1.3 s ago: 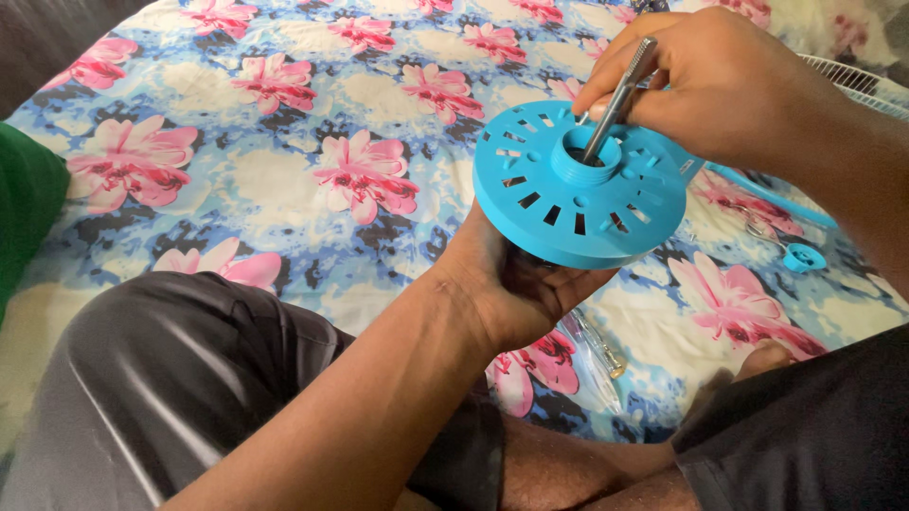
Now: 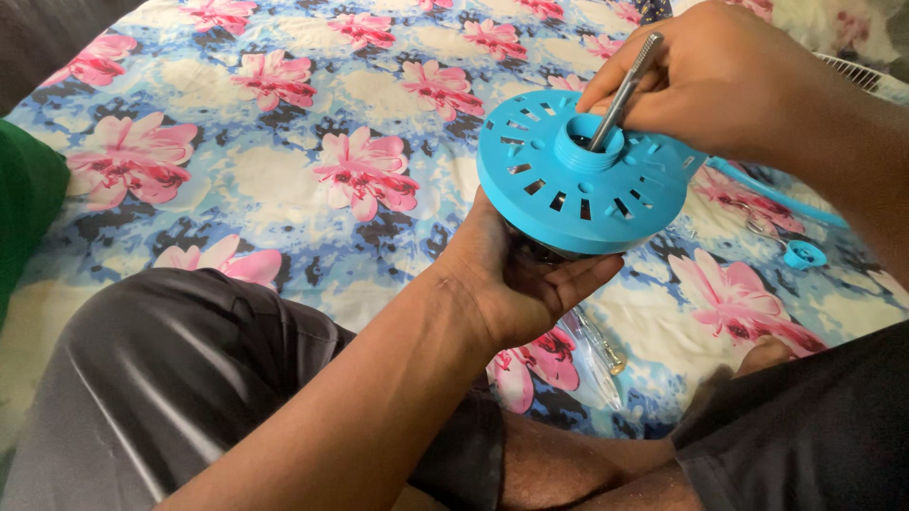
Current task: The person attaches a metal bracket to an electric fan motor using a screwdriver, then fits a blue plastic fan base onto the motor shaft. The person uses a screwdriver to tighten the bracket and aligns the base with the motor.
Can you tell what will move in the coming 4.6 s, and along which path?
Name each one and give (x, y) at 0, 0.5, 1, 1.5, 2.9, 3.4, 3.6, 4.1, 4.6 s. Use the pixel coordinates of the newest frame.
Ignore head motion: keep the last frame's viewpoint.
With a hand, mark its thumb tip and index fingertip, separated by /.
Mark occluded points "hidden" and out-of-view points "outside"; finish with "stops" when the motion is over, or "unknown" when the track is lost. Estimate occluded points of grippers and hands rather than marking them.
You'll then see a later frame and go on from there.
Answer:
fan motor with round blue slotted cover: (584, 176) (585, 178) (588, 180) (587, 183) (586, 186) (583, 187) (584, 190) (586, 193) (583, 197)
left hand: (509, 158)/(593, 199) (509, 159)/(589, 200) (513, 161)/(591, 204) (514, 162)/(588, 201) (511, 165)/(588, 208) (516, 167)/(582, 208) (523, 166)/(583, 206) (522, 169)/(583, 211) (531, 170)/(581, 216)
right hand: (611, 122)/(603, 103) (617, 122)/(608, 91) (597, 131)/(596, 112) (602, 137)/(597, 121) (603, 114)/(598, 101) (605, 130)/(604, 114) (605, 153)/(601, 135) (607, 159)/(602, 148) (602, 153)/(614, 148)

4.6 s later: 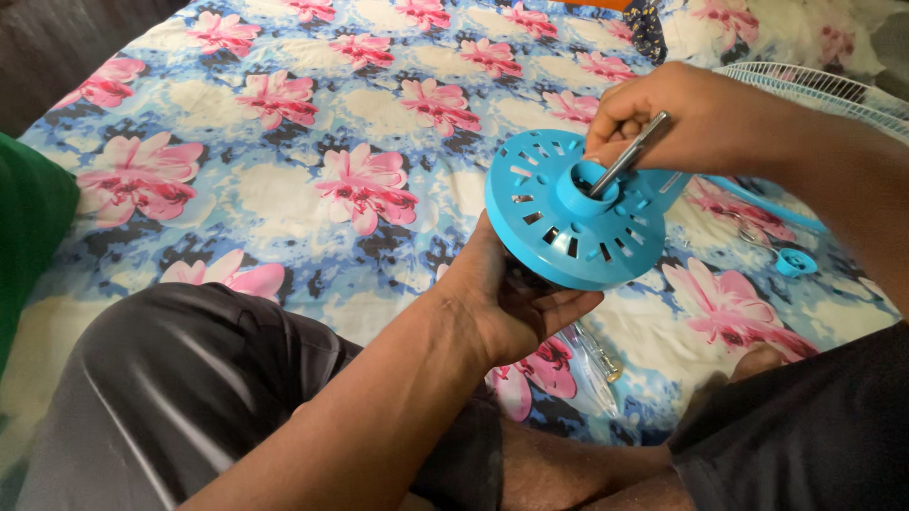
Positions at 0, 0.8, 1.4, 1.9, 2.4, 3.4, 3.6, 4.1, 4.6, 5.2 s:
fan motor with round blue slotted cover: (575, 212) (562, 215) (574, 212) (511, 171) (522, 127) (672, 32) (702, 4) (540, 164) (563, 227) (576, 194)
small silver screw: hidden hidden hidden hidden hidden hidden hidden hidden (532, 235) (604, 209)
left hand: (525, 186)/(573, 230) (508, 186)/(568, 234) (515, 184)/(571, 233) (459, 192)/(529, 189) (468, 150)/(545, 148) (633, 221)/(645, 170) (502, 112)/(531, 147) (513, 122)/(558, 177) (535, 191)/(572, 232) (516, 163)/(560, 181)
right hand: (592, 169)/(604, 165) (583, 160)/(598, 168) (602, 181)/(591, 165) (592, 243)/(577, 233) (508, 219)/(529, 159) (734, 55)/(673, 56) (793, 26)/(697, 3) (651, 188)/(581, 134) (624, 241)/(579, 212) (631, 133)/(603, 156)

